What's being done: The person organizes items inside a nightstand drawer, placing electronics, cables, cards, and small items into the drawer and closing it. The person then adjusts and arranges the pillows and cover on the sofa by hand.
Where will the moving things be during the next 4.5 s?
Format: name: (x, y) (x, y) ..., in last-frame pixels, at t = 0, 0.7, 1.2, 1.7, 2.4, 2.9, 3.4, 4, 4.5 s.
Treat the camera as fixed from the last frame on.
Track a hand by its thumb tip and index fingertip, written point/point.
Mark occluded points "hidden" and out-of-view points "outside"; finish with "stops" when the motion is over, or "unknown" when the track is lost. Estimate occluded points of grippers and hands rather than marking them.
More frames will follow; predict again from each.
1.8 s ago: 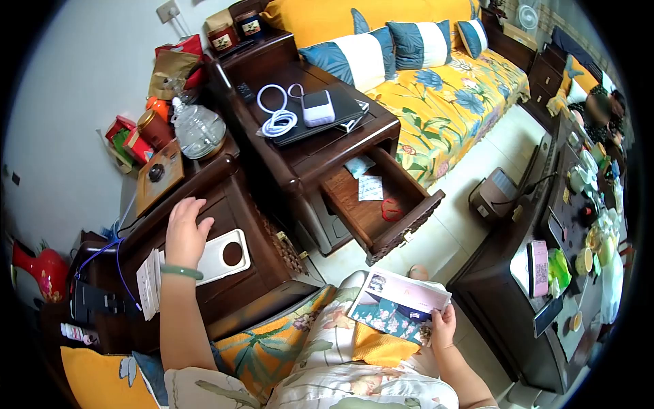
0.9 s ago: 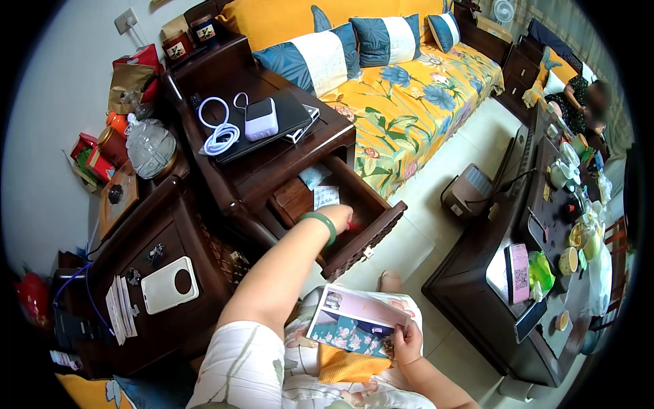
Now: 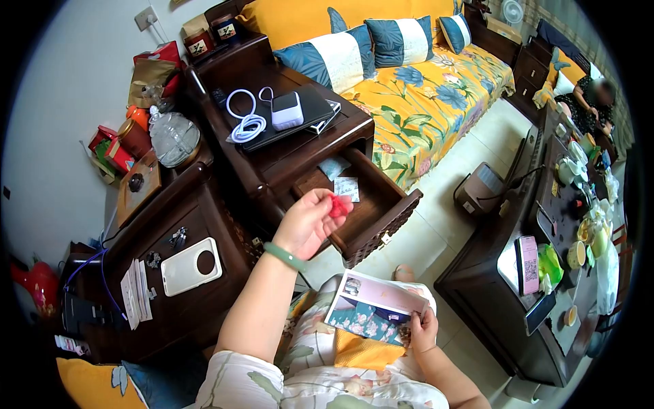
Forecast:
pink and teal floral brochure: (376, 309) (388, 308) (382, 318) (403, 269) (348, 187) (341, 185) stops
small red keys: (338, 207) (309, 292) hidden hidden hidden hidden (341, 227) hidden hidden
left hand: (328, 198)/(333, 198) (300, 280)/(314, 267) (333, 314)/(340, 316) (373, 334)/(381, 329) (342, 208)/(334, 213) (336, 192)/(316, 192) (338, 222)/(341, 210) (382, 322)/(382, 289) (305, 149)/(297, 142)
right hand: (413, 315)/(413, 306) (429, 321)/(429, 310) (431, 326)/(427, 317) (428, 320)/(429, 310) (410, 298)/(411, 296) (410, 297)/(411, 295) (409, 296)/(409, 296) (397, 298)/(391, 296) (396, 295)/(399, 295)

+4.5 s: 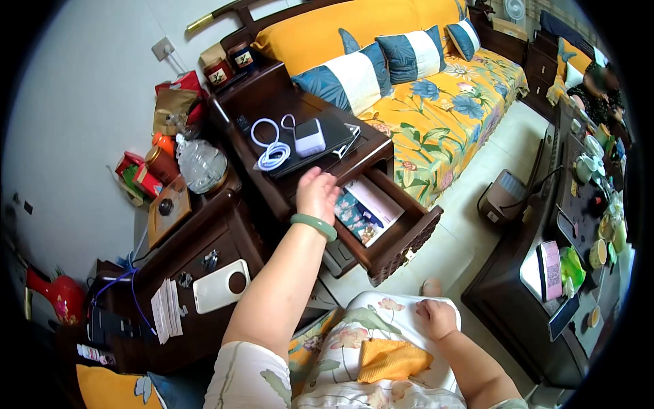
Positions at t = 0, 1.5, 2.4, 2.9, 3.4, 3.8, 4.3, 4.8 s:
small red keys: hidden hidden (439, 337) (427, 349) (423, 364) (198, 298) stops
lavender power bank: (309, 138) (416, 330) (442, 311) (434, 318) (428, 324) (440, 316) (436, 318) (443, 314)
coiled lavender cable: (272, 150) (272, 150) (373, 206) (415, 338) (406, 337) (421, 335) (418, 337) (424, 336)
left hand: (328, 174)/(320, 168) (397, 353)/(420, 326) (360, 236)/(358, 215) (404, 352)/(416, 336) (404, 366)/(411, 361) (193, 305)/(192, 292) (321, 188)/(318, 184) (298, 149)/(308, 155)
right hand: (420, 309)/(423, 308) (430, 325)/(417, 328) (457, 307)/(425, 308) (448, 323)/(427, 314) (445, 328)/(427, 317) (456, 316)/(431, 312) (448, 321)/(429, 309) (455, 319)/(432, 308)

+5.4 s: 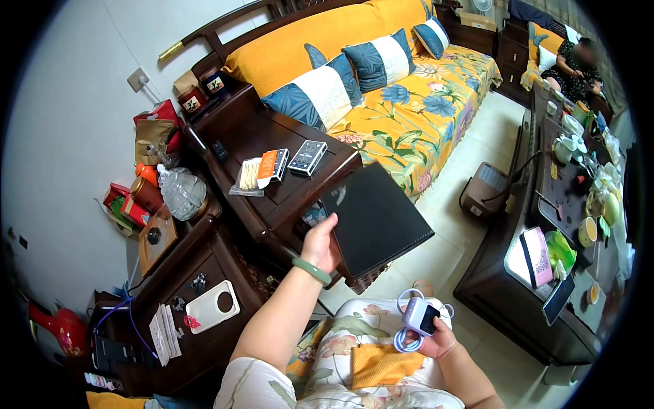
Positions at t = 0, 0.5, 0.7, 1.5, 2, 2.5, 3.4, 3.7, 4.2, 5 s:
black notebook: (375, 218) (345, 215) (343, 223) stops
blue patterned card box: (308, 157) (308, 157) (308, 157) (311, 155) (324, 152) (334, 202) (338, 197) stops
orange and white packet: (267, 168) (267, 168) (267, 168) (267, 168) (267, 168) (267, 168) (267, 168) (267, 168) (271, 161) (348, 228)
left hand: (337, 215)/(349, 214) (308, 214)/(315, 213) (315, 212)/(313, 214) (318, 177)/(306, 157) (323, 167)/(311, 157) (335, 214)/(322, 214) (341, 210)/(331, 192) (341, 187)/(343, 183) (271, 177)/(268, 169) (337, 230)/(338, 214)

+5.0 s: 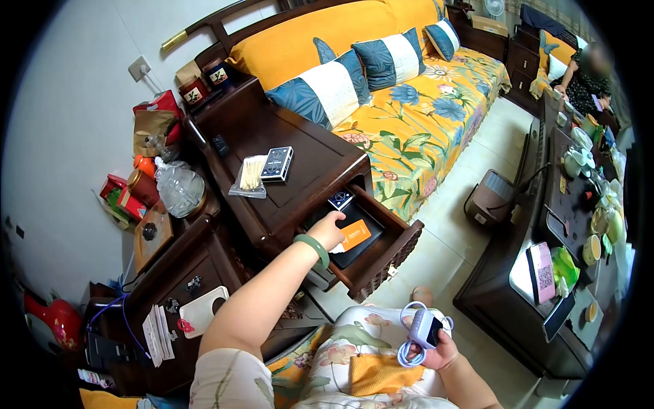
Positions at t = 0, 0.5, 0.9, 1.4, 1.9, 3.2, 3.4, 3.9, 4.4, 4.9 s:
blue patterned card box: (277, 164) (277, 164) (277, 164) (299, 162) (358, 217) (326, 216) (329, 210) (326, 212) stops
orange and white packet: (353, 235) (296, 176) (254, 164) (257, 176) (257, 176) (257, 176) (257, 176) (257, 176) (257, 168) (274, 168)
bag of cotton swabs: (250, 176) (250, 176) (250, 176) (250, 176) (250, 176) (250, 176) (250, 176) (250, 176) (269, 181) (282, 185)
left hand: (342, 237)/(343, 220) (288, 188)/(285, 171) (278, 176)/(269, 163) (303, 175)/(290, 163) (351, 230)/(342, 224) (325, 225)/(317, 219) (325, 218)/(322, 205) (345, 204)/(338, 203) (268, 184)/(247, 165) (282, 188)/(270, 170)

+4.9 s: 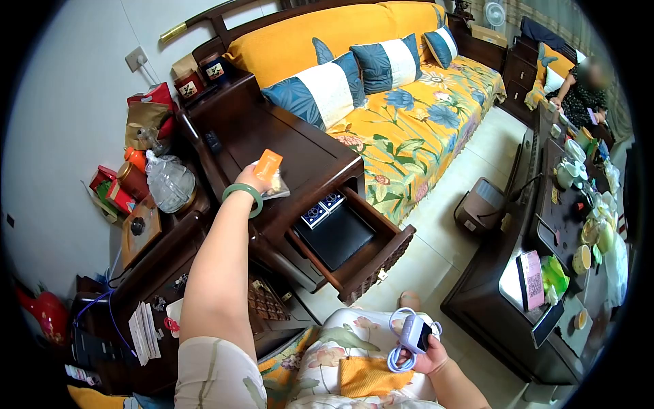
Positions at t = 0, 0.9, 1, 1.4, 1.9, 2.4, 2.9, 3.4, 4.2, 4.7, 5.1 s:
orange and white packet: (267, 167) (329, 215) (341, 219) (269, 166) (266, 177) stops
bag of cotton swabs: (275, 184) (336, 234) (347, 238) (286, 189) (280, 195) (275, 193) stops
white phone case: (175, 316) (175, 316) (175, 316) (175, 316) (175, 316) (192, 312) (152, 301) (230, 287) (328, 218) (318, 213) (326, 207)
left hand: (275, 188)/(263, 169) (329, 238)/(326, 219) (338, 243)/(338, 224) (276, 186)/(262, 170) (273, 194)/(261, 172) (191, 338)/(187, 325) (136, 317)/(138, 307) (202, 310)/(201, 294) (337, 238)/(342, 236) (325, 224)/(327, 221) (315, 226)/(317, 212)
right hand: (433, 335)/(404, 331) (434, 336)/(405, 332) (435, 336)/(404, 334) (438, 331)/(401, 336) (434, 336)/(401, 339) (435, 336)/(401, 342) (429, 339)/(398, 344) (425, 341)/(401, 330) stops

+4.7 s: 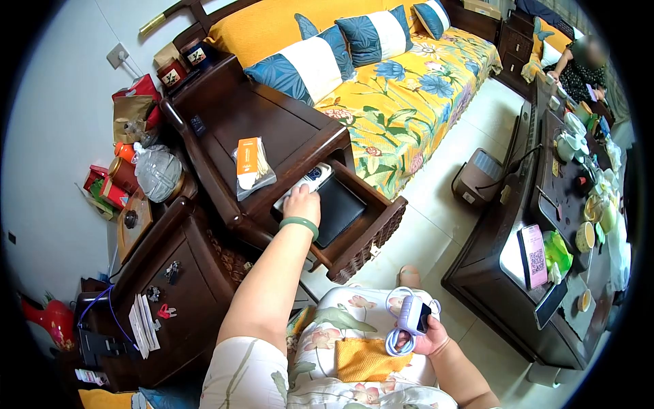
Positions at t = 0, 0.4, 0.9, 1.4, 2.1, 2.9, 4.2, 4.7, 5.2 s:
lavender power bank: (414, 316) (414, 314) (413, 315) (415, 315) (416, 313) (398, 327) (367, 350) (353, 285) (324, 212)
coiled lavender cable: (400, 343) (399, 342) (399, 342) (400, 341) (401, 341) (385, 349) hidden (385, 287) (339, 227)
white phone case: (304, 188) (312, 182) (304, 191) (317, 199) (326, 183) stops
left hand: (311, 200)/(314, 197) (302, 202)/(304, 188) (321, 194)/(322, 183) (321, 227)/(316, 195) (331, 204)/(334, 204) (392, 334)/(396, 305) (365, 365)/(377, 336) (348, 300)/(358, 276) (329, 213)/(322, 208)
right hand: (431, 317)/(401, 310) (432, 316)/(402, 307) (430, 316)/(401, 308) (432, 315)/(401, 310) (434, 314)/(402, 311) (409, 329)/(389, 321) (386, 338)/(381, 327) (432, 311)/(430, 295) (407, 313)/(408, 308)

